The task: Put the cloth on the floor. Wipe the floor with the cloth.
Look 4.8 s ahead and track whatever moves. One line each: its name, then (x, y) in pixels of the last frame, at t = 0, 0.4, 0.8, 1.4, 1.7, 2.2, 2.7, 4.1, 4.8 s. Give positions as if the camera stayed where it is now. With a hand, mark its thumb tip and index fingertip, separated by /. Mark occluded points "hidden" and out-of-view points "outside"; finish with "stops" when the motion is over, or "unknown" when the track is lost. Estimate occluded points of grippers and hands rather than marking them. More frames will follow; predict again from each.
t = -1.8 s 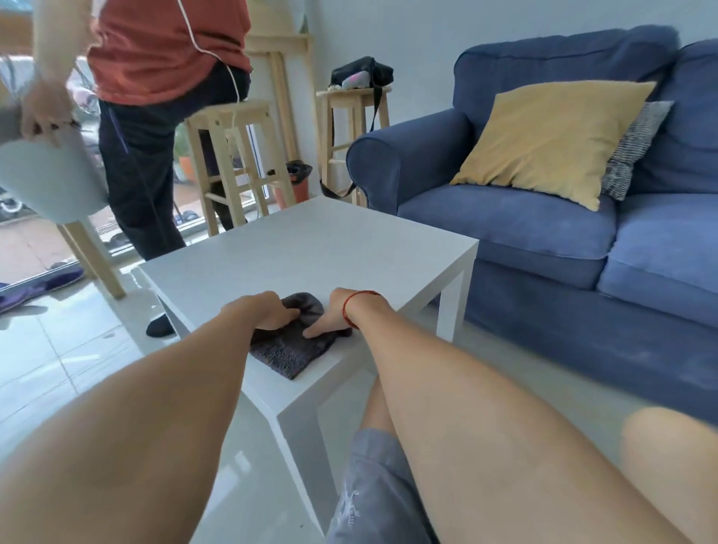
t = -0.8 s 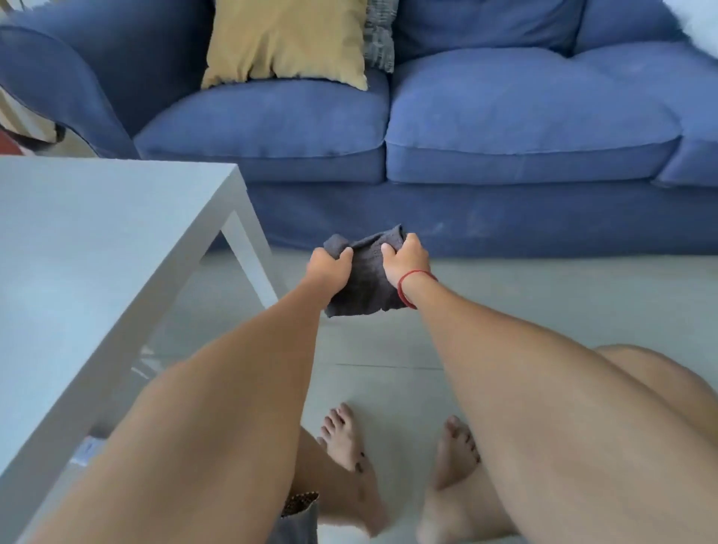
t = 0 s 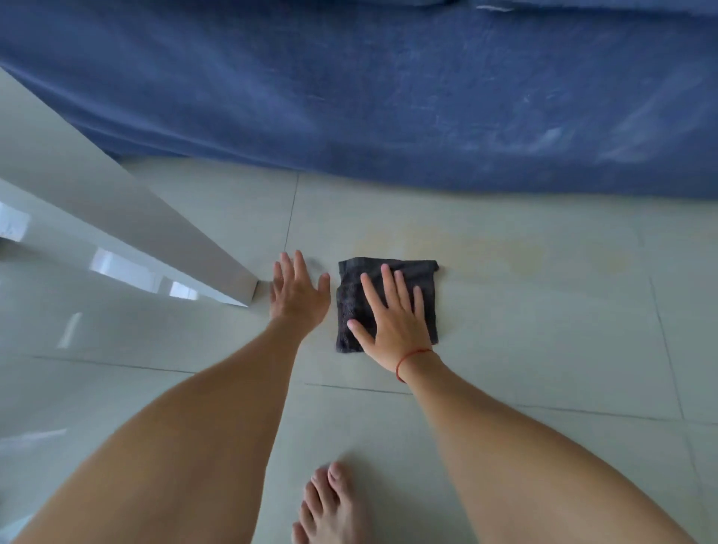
dark grey cloth: (387, 301) (387, 252) (381, 280) (406, 238) (406, 254) (472, 279) (427, 258) (584, 272) (512, 288)
left hand: (323, 272)/(293, 248) (316, 271)/(302, 242) (313, 270)/(301, 242) (334, 272)/(326, 243) (331, 274)/(321, 245) (381, 264)/(373, 234) (378, 264)/(372, 235) (456, 269)/(451, 240) (338, 259)/(327, 232)
right hand: (352, 319)/(367, 272) (358, 251)/(360, 224) (348, 295)/(357, 266) (368, 243)/(380, 209) (371, 260)/(382, 235) (441, 277)/(447, 254) (404, 271)/(398, 248) (556, 256)/(569, 235) (492, 294)/(483, 273)

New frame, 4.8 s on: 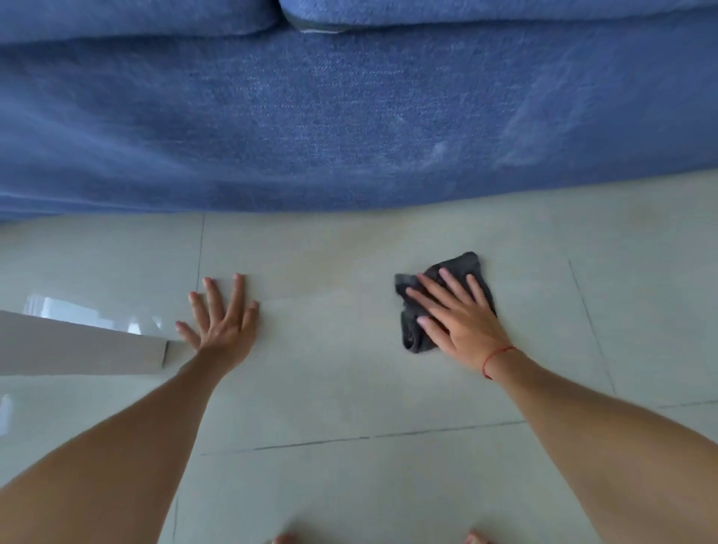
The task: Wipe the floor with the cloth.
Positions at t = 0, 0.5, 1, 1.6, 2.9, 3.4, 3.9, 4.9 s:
dark grey cloth: (444, 301) (307, 286) (411, 282) (314, 282) (563, 310) (397, 258) (402, 300) (277, 325)
left hand: (254, 303)/(240, 274) (249, 303)/(239, 274) (223, 316)/(209, 287) (212, 309)/(199, 282) (386, 295)/(371, 261) (301, 295)/(289, 264) (218, 335)/(196, 308) (269, 333)/(246, 334)
right hand: (421, 314)/(412, 291) (273, 300)/(276, 278) (375, 280)/(386, 255) (287, 297)/(287, 277) (530, 303)/(542, 281) (365, 264)/(366, 240) (373, 305)/(378, 279) (288, 326)/(315, 316)

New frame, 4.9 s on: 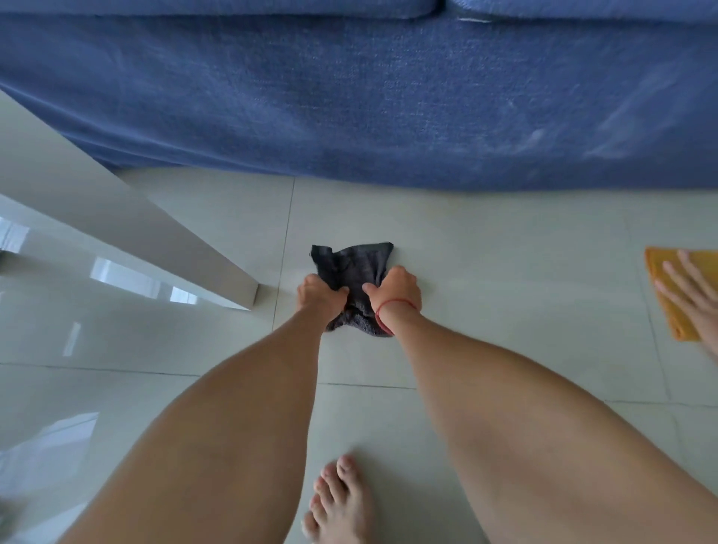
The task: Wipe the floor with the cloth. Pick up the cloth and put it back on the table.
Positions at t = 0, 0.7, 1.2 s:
dark grey cloth: (355, 283) (389, 281) hidden
left hand: (347, 288)/(324, 287) (368, 270)/(349, 247) unknown
right hand: (366, 283)/(388, 279) (416, 258)/(435, 251) unknown

